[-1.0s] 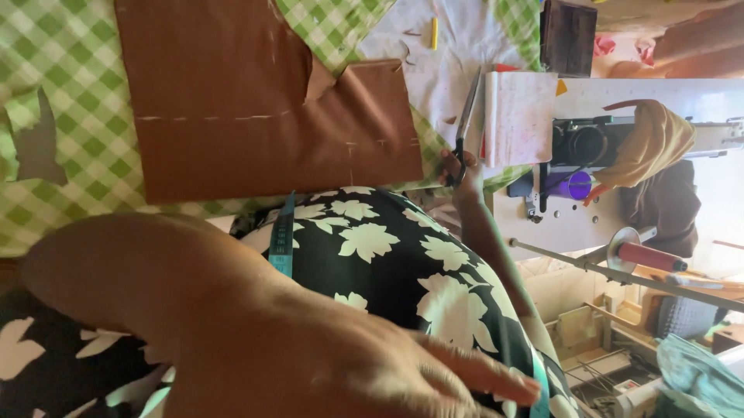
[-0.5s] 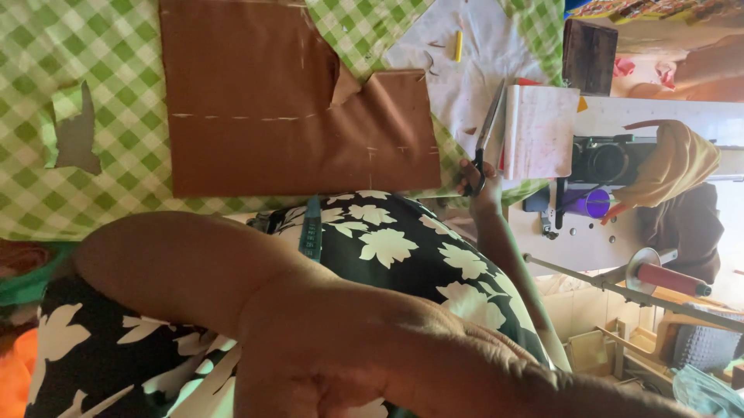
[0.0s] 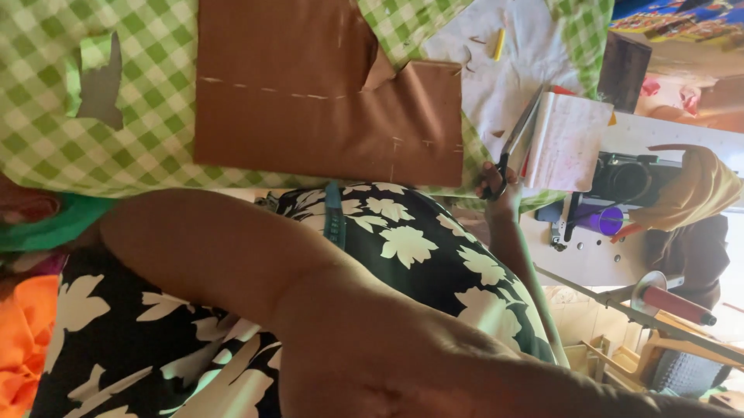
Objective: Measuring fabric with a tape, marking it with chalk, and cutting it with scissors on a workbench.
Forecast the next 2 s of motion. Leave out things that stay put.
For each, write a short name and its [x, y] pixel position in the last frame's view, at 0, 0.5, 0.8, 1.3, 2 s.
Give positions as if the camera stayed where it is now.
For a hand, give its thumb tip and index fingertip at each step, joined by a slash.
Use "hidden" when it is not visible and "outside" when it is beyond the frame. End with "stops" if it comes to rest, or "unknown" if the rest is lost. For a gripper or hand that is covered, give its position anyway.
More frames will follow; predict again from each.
black-handled scissors: [511, 144] [513, 146] [508, 142] [517, 116] [518, 115]
right hand: [485, 159]/[489, 174] [503, 169]/[504, 176] [490, 174]/[489, 168] [495, 152]/[511, 140] [445, 102]/[465, 73]

